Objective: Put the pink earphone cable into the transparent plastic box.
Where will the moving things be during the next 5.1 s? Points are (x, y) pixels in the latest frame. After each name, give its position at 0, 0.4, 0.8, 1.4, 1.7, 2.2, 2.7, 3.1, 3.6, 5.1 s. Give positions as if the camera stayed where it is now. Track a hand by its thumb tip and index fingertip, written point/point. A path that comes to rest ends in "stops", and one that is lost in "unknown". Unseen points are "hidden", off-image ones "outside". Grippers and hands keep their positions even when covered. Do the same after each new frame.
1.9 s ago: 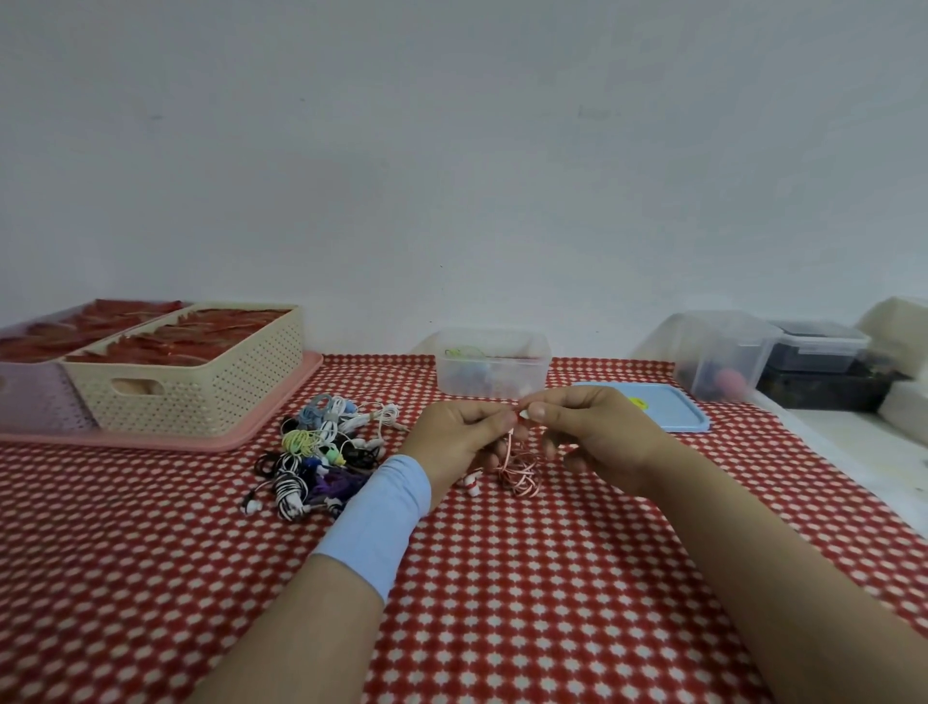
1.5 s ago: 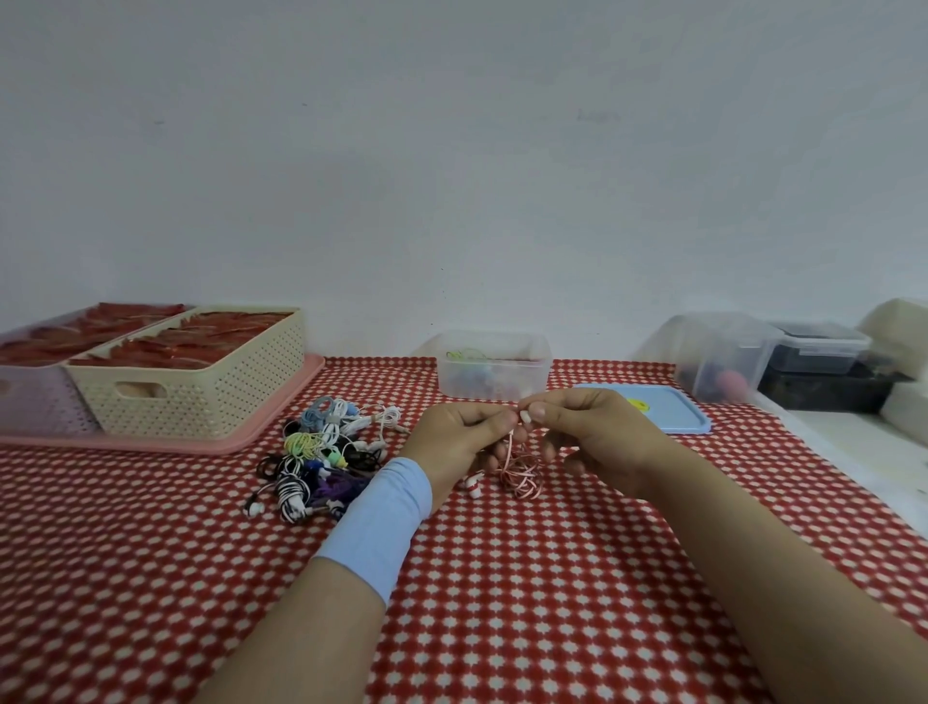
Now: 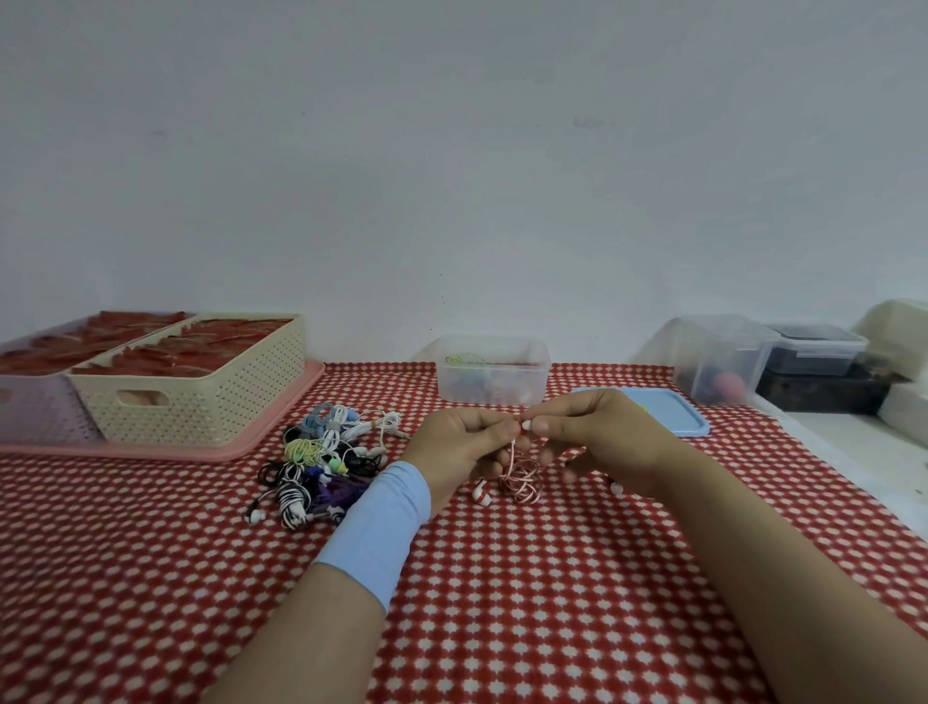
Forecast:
right hand: (533, 426)/(518, 426) (531, 443)/(520, 444) (535, 417)/(523, 412) (539, 420)/(526, 422) (536, 426)/(524, 428) (527, 428)/(522, 435) (520, 409)/(519, 414) (524, 426)/(521, 420) (529, 415)/(518, 423) (530, 440)/(523, 445)

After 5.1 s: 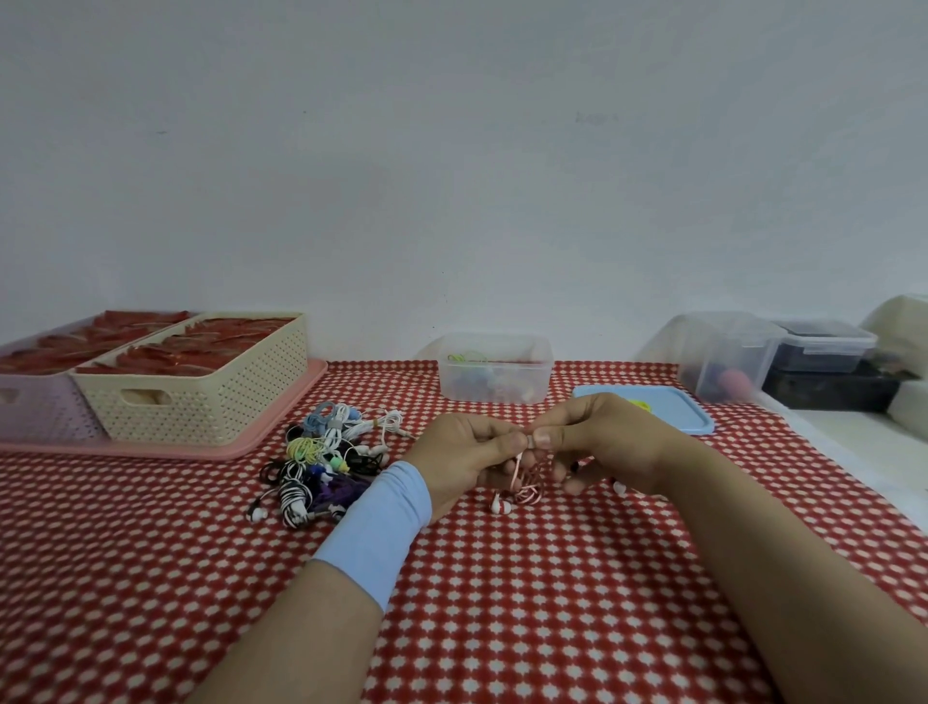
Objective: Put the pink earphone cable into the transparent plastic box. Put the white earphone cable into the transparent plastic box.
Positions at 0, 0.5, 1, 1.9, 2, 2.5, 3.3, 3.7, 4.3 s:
pink earphone cable: (521, 488) (521, 480) (521, 481) (521, 482) (519, 484) (490, 457) (504, 326) (495, 355) (501, 357)
left hand: (524, 441)/(533, 442) (520, 420)/(526, 419) (520, 422)/(521, 415) (515, 434)/(518, 429) (508, 435)/(511, 428) (474, 404)/(475, 392) (483, 324)/(484, 316) (466, 352)/(473, 339) (360, 413)/(368, 403)
right hand: (531, 439)/(524, 444) (529, 419)/(520, 413) (529, 422)/(521, 411) (525, 432)/(513, 429) (518, 427)/(509, 425) (497, 481)/(489, 451) (513, 320)/(500, 315) (502, 356)/(491, 338) (390, 422)/(370, 406)

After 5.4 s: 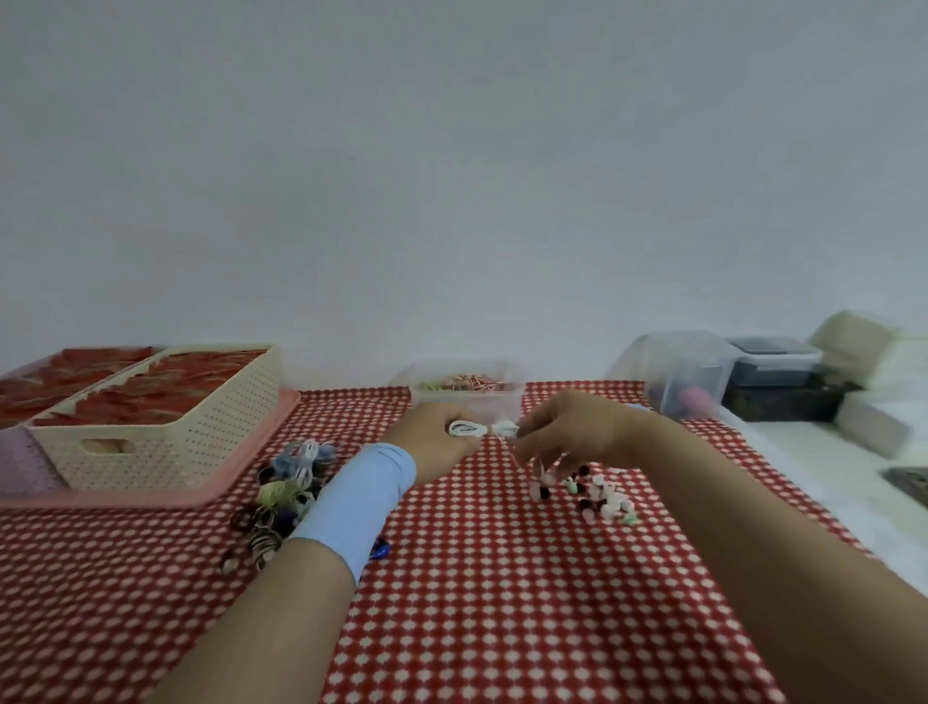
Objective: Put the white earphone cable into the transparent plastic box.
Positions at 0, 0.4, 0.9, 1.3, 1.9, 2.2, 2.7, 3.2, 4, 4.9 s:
white earphone cable: (490, 431) (493, 480) (513, 499) (490, 491) (494, 495) (497, 502) (501, 497) (503, 496) (506, 507) (506, 507)
left hand: (481, 438)/(485, 435) (464, 453)/(490, 440) (520, 481)/(526, 481) (497, 440)/(503, 433) (503, 446)/(510, 434) (506, 457)/(513, 449) (502, 456)/(508, 448) (512, 462)/(516, 450) (523, 463)/(525, 453) (519, 484)/(519, 464)
right hand: (520, 455)/(516, 458) (558, 458)/(543, 457) (541, 453)/(540, 458) (523, 440)/(515, 450) (519, 447)/(508, 445) (522, 458)/(507, 458) (520, 451)/(510, 448) (520, 461)/(516, 453) (526, 462)/(519, 463) (590, 470)/(588, 474)

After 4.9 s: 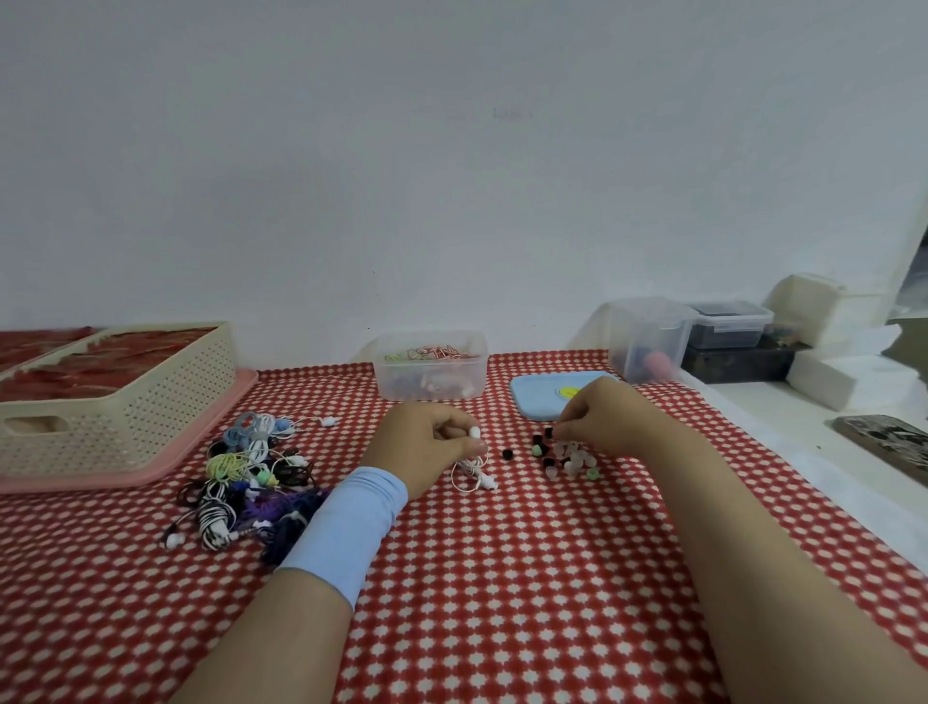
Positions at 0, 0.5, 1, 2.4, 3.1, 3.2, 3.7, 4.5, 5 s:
white earphone cable: (470, 469) (466, 462) (481, 475) (484, 457) (486, 460) (486, 460) (485, 462) stops
left hand: (482, 445)/(482, 425) (461, 433)/(462, 411) (502, 472)/(504, 465) (469, 407)/(484, 412) (469, 408)/(484, 418) (468, 411)/(484, 417) (468, 417)/(482, 428) (469, 411)/(482, 422) (472, 414)/(479, 413)
right hand: (554, 431)/(553, 435) (514, 418)/(511, 420) (509, 426)/(510, 428) (486, 404)/(474, 406) (486, 401)/(476, 405) (487, 403)/(474, 406) (486, 420)/(470, 420) (482, 415)/(470, 409) (480, 414)/(476, 406)

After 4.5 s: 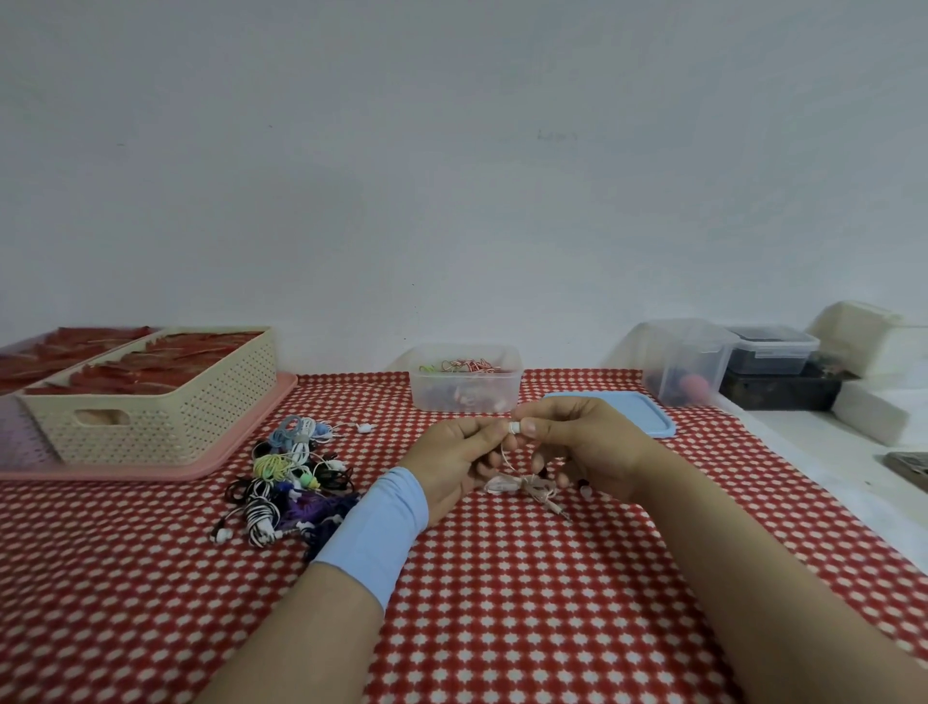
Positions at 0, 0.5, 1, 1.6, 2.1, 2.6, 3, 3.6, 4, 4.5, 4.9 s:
white earphone cable: (522, 483) (523, 485) (523, 485) (523, 484) (522, 483) (521, 485) (521, 485) (521, 488) (510, 468) (458, 337) (446, 345)
left hand: (507, 426)/(519, 438) (510, 429)/(516, 429) (508, 429)/(512, 424) (520, 430)/(522, 426) (519, 439)/(524, 435) (507, 426)/(514, 431) (508, 432)/(513, 429) (513, 439)/(520, 428) (498, 462)/(501, 458) (444, 327)/(445, 322) (431, 335)/(427, 334)
right hand: (520, 430)/(508, 424) (518, 430)/(514, 421) (516, 430)/(513, 426) (524, 425)/(506, 424) (520, 440)/(505, 436) (520, 428)/(511, 417) (517, 422)/(511, 423) (526, 439)/(521, 437) (544, 434)/(519, 435) (470, 347)/(472, 360) (452, 343)/(455, 339)

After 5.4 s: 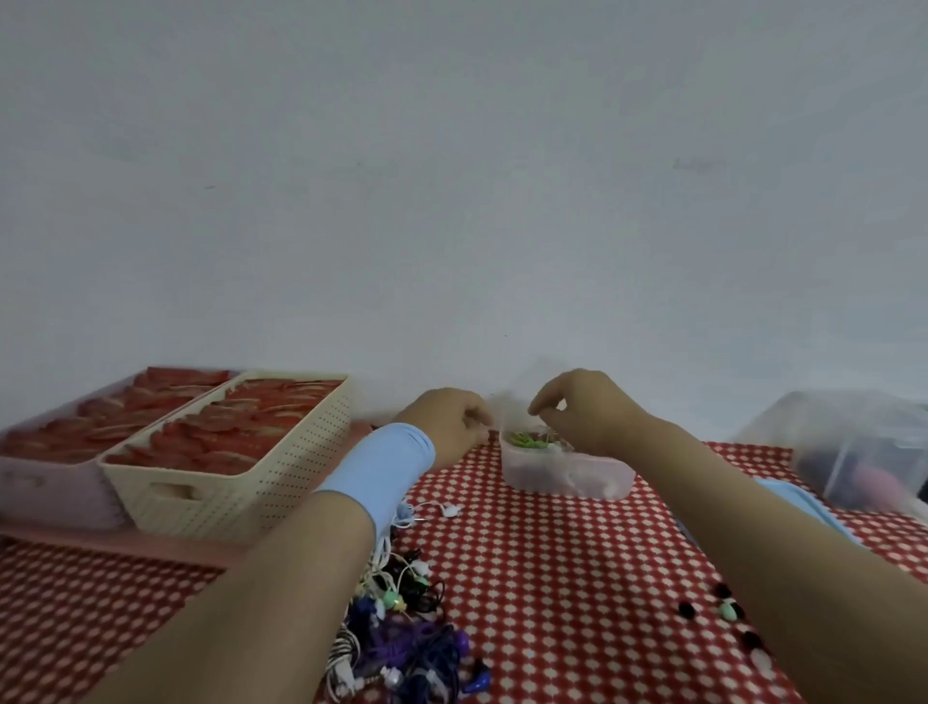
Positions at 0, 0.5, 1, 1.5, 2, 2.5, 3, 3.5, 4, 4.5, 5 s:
white earphone cable: (383, 546) (356, 531) (366, 520) (367, 496) (504, 482) (637, 604) (686, 640) (686, 632) (660, 630) (661, 626) (667, 638)
left hand: (485, 429)/(491, 424) (357, 536)/(367, 497) (385, 510)/(377, 482) (348, 492)/(379, 464) (478, 464)/(481, 449) (585, 575)/(592, 561) (677, 604)/(688, 594) (673, 570)/(681, 560) (651, 548)/(670, 532) (650, 535)/(668, 546) (657, 543)/(676, 550)
right hand: (549, 408)/(530, 414) (429, 507)/(385, 483) (396, 489)/(396, 485) (416, 437)/(420, 475) (500, 446)/(490, 466) (701, 578)/(682, 573) (762, 612)/(744, 603) (749, 579)/(735, 573) (695, 544)/(675, 537) (690, 542)/(667, 546) (698, 561)/(664, 552)

